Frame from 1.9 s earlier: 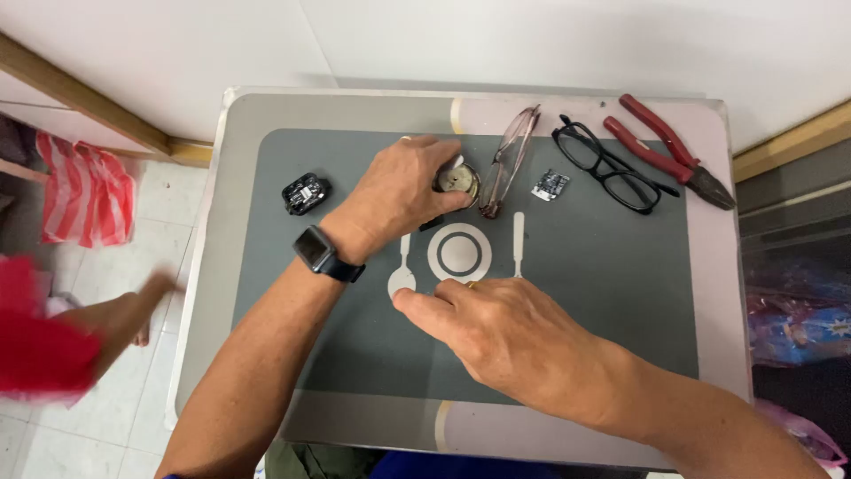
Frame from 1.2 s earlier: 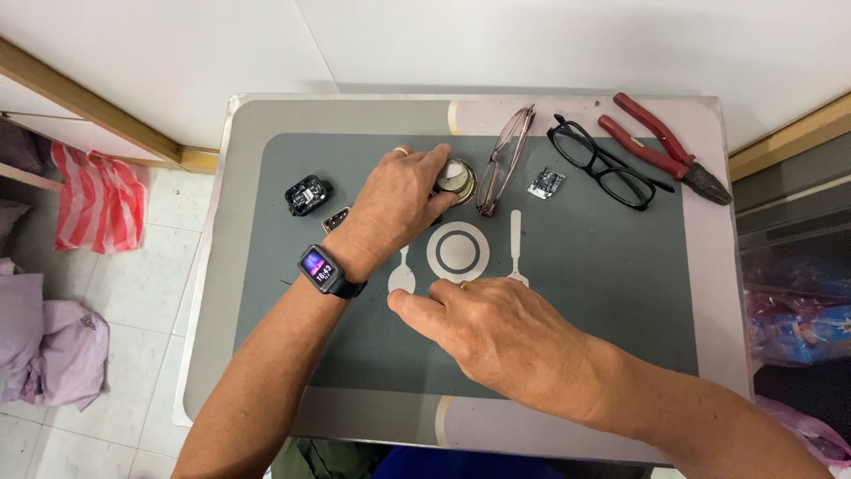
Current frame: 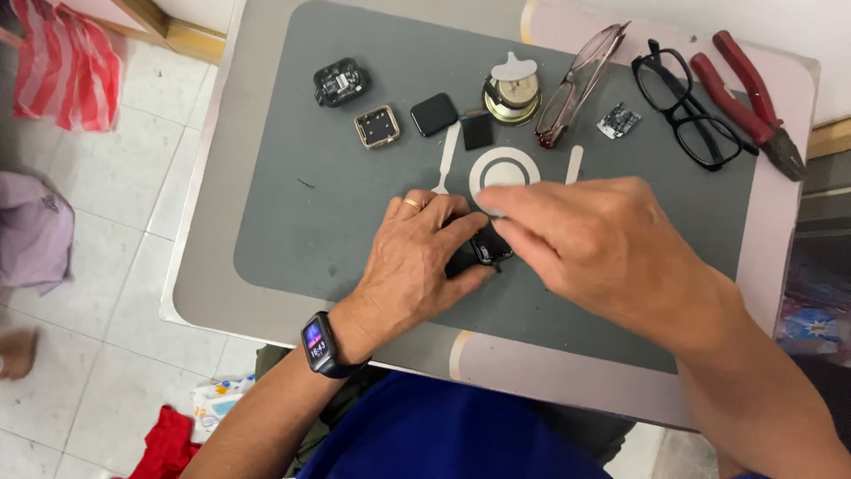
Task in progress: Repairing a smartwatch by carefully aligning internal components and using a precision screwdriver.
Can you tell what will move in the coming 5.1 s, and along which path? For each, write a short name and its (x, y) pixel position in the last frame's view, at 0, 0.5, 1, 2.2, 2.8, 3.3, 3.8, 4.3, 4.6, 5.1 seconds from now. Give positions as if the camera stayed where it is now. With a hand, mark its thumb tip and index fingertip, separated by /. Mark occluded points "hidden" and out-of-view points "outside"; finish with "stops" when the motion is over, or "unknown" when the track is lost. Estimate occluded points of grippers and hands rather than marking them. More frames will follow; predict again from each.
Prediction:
precision screwdriver: hidden (531, 209) (499, 220) (512, 217) hidden hidden hidden hidden hidden hidden
thin flat metal pry tool: (513, 68) (513, 68) (513, 68) (513, 68) (520, 47) (531, 43) (529, 52) (532, 42) (534, 36) (526, 38)
left hand: (490, 267)/(483, 219) (501, 264)/(491, 214) (499, 256)/(492, 209) (444, 127)/(457, 114) (528, 32)/(522, 50) (531, 47)/(503, 60) (520, 45)/(544, 40) (527, 38)/(507, 67) (524, 35)/(510, 60) (509, 36)/(508, 54)
right hand: (507, 216)/(491, 204) (512, 194)/(488, 174) (509, 218)/(499, 206) (525, 219)/(509, 190) (536, 218)/(539, 245) (564, 231)/(543, 256) (572, 250)/(538, 257) (549, 251)/(529, 253) (574, 255)/(539, 261) (551, 251)/(532, 255)

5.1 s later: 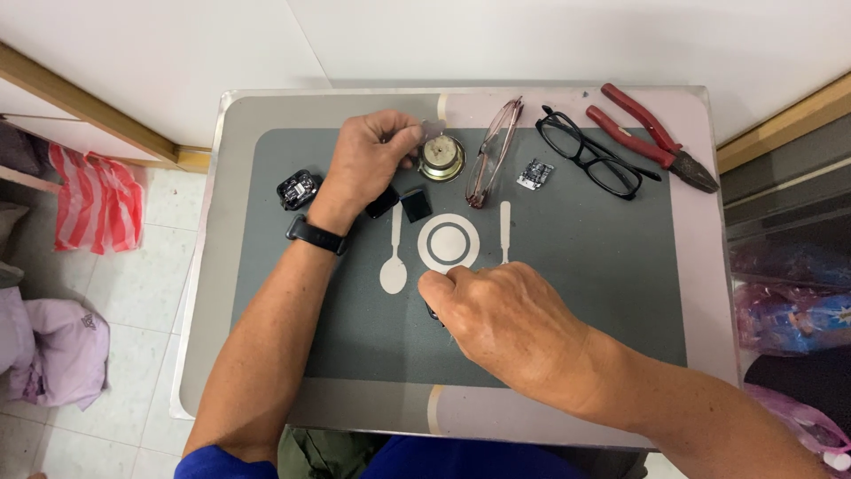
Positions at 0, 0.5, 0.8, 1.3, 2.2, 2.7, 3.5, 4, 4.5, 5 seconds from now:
round metal speaker magnet: (440, 157) (440, 157) (449, 149) (447, 138) (451, 138) (451, 138) (450, 139) (453, 143) (451, 138) (448, 137)
thin flat metal pry tool: (431, 130) (439, 137) (431, 132) (432, 136) (434, 144) (444, 140) (439, 143) (437, 156) (447, 129) (442, 126)
left hand: (418, 131)/(419, 144) (428, 146)/(428, 148) (424, 135)/(433, 142) (429, 151)/(434, 139) (421, 132)/(421, 155) (436, 137)/(427, 157) (433, 183)/(463, 102) (430, 175)/(452, 124) (447, 173)/(455, 124) (441, 166)/(436, 122)
right hand: (477, 300)/(457, 307) (502, 303)/(465, 315) (481, 302)/(459, 310) (496, 307)/(464, 319) (498, 303)/(466, 316) (500, 305)/(466, 316) (501, 305)/(469, 317) (481, 298)/(461, 312) (502, 298)/(472, 315) (501, 299)/(471, 318)

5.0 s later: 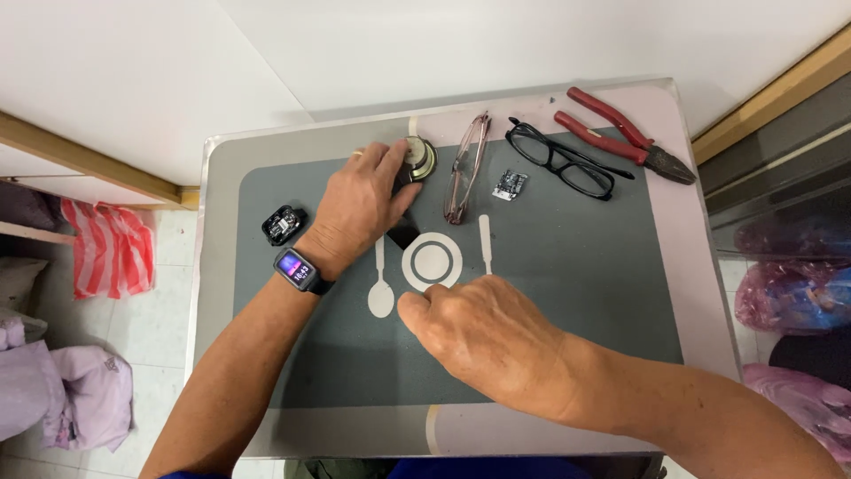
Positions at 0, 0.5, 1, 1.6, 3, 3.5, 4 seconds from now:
round metal speaker magnet: (418, 157) (417, 148) (429, 143) (424, 144) (421, 174) (412, 178) (419, 174)
thin flat metal pry tool: (409, 148) (405, 145) (413, 143) (423, 140) (421, 165) (406, 161) (417, 162)
left hand: (415, 186)/(404, 145) (394, 158)/(401, 163) (423, 166)/(418, 133) (436, 166)/(436, 127) (421, 165)/(431, 148) (365, 174)/(373, 141) (431, 186)/(414, 149)
right hand: (479, 313)/(449, 336) (478, 312)/(446, 332) (459, 315)/(443, 329) (479, 312)/(449, 330) (472, 308)/(448, 327) (443, 295)/(441, 320) (435, 297)/(438, 321)

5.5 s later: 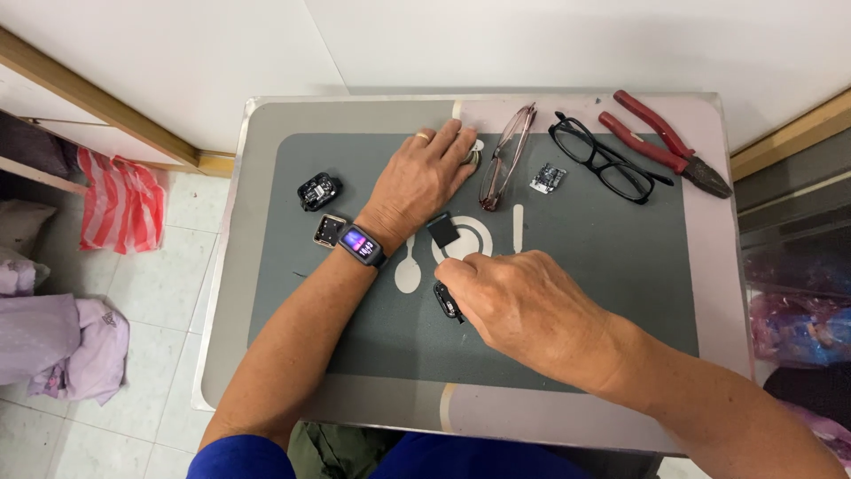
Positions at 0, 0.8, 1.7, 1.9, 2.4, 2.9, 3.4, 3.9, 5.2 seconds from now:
precision screwdriver: hidden hidden hidden hidden hidden (453, 275) (461, 272) (457, 274) (429, 275)
round metal speaker magnet: (469, 156) (435, 164) (463, 155) stops
thin flat metal pry tool: (476, 145) (448, 156) (470, 141) stops
left hand: (473, 164)/(473, 130) (445, 335)/(439, 263) (470, 148)/(472, 130) (466, 146)/(469, 125) (447, 128)/(457, 107) (444, 337)/(420, 284) (449, 323)/(439, 295) (463, 324)/(441, 281) (438, 323)/(439, 268)
right hand: (479, 272)/(482, 300) (435, 273)/(444, 277) (462, 274)/(452, 297) (452, 286)/(443, 293) (463, 276)/(447, 288) (460, 277)/(427, 262) (436, 263)/(429, 257) (450, 270)/(425, 258) (431, 269)/(437, 273)

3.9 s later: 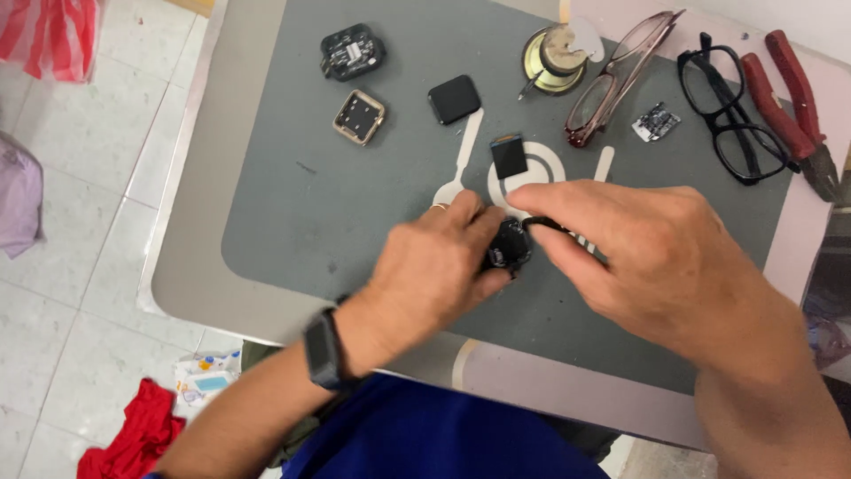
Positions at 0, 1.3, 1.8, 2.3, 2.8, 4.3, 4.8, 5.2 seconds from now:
open black smartwatch body: (508, 246) (496, 243) (487, 244) (489, 244) (484, 242) (502, 239) stops
precision screwdriver: (561, 232) (524, 225) (523, 226) (522, 228) hidden hidden hidden (556, 250)
left hand: (503, 280)/(494, 224) (478, 274)/(494, 206) (459, 261)/(491, 214) (454, 258)/(508, 216) (463, 256)/(487, 231) (492, 264)/(494, 212) (497, 260)/(503, 215) (490, 261)/(498, 211)
right hand: (548, 223)/(522, 199) (528, 217)/(538, 225) (553, 234)/(511, 216) (526, 223)/(553, 235) (547, 239)/(500, 236) (534, 237)/(603, 275) (563, 245)/(516, 232) (553, 248)/(553, 230)

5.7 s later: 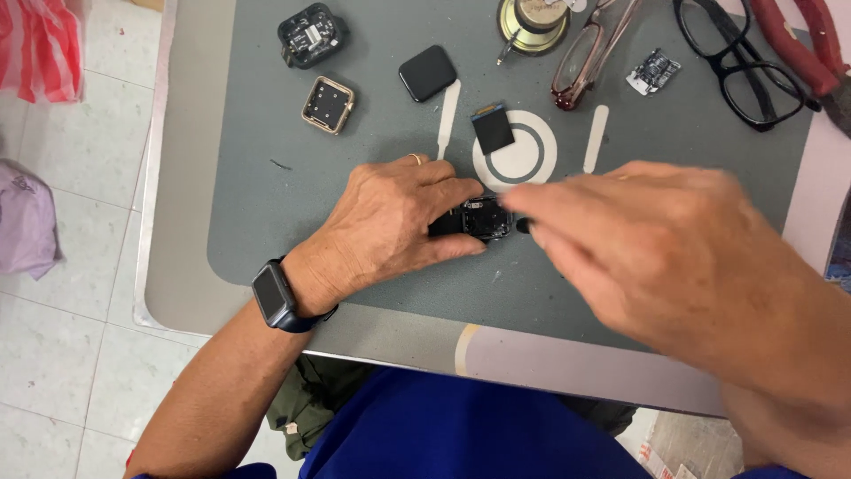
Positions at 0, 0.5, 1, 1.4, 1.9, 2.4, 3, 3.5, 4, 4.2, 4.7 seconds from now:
precision screwdriver: (525, 225) (528, 224) (531, 224) (532, 229) hidden hidden (495, 205) (513, 223) (516, 219) (518, 217) (521, 212)
left hand: (484, 245)/(475, 192) (482, 240)/(483, 183) (480, 239)/(484, 181) (482, 238)/(492, 180) (484, 233)/(487, 185) (481, 235)/(480, 185) (478, 233)/(485, 184) (478, 237)/(483, 183) (477, 231)/(482, 181) (470, 235)/(480, 184) (466, 232)/(480, 182)
right hand: (544, 216)/(515, 194) (530, 232)/(501, 217) (543, 226)/(519, 187) (556, 250)/(512, 189) (527, 224)/(513, 218) (533, 211)/(484, 198) (498, 200)/(496, 189) (546, 217)/(474, 190) (506, 207)/(508, 186) (520, 217)/(493, 198) (520, 203)/(508, 187)

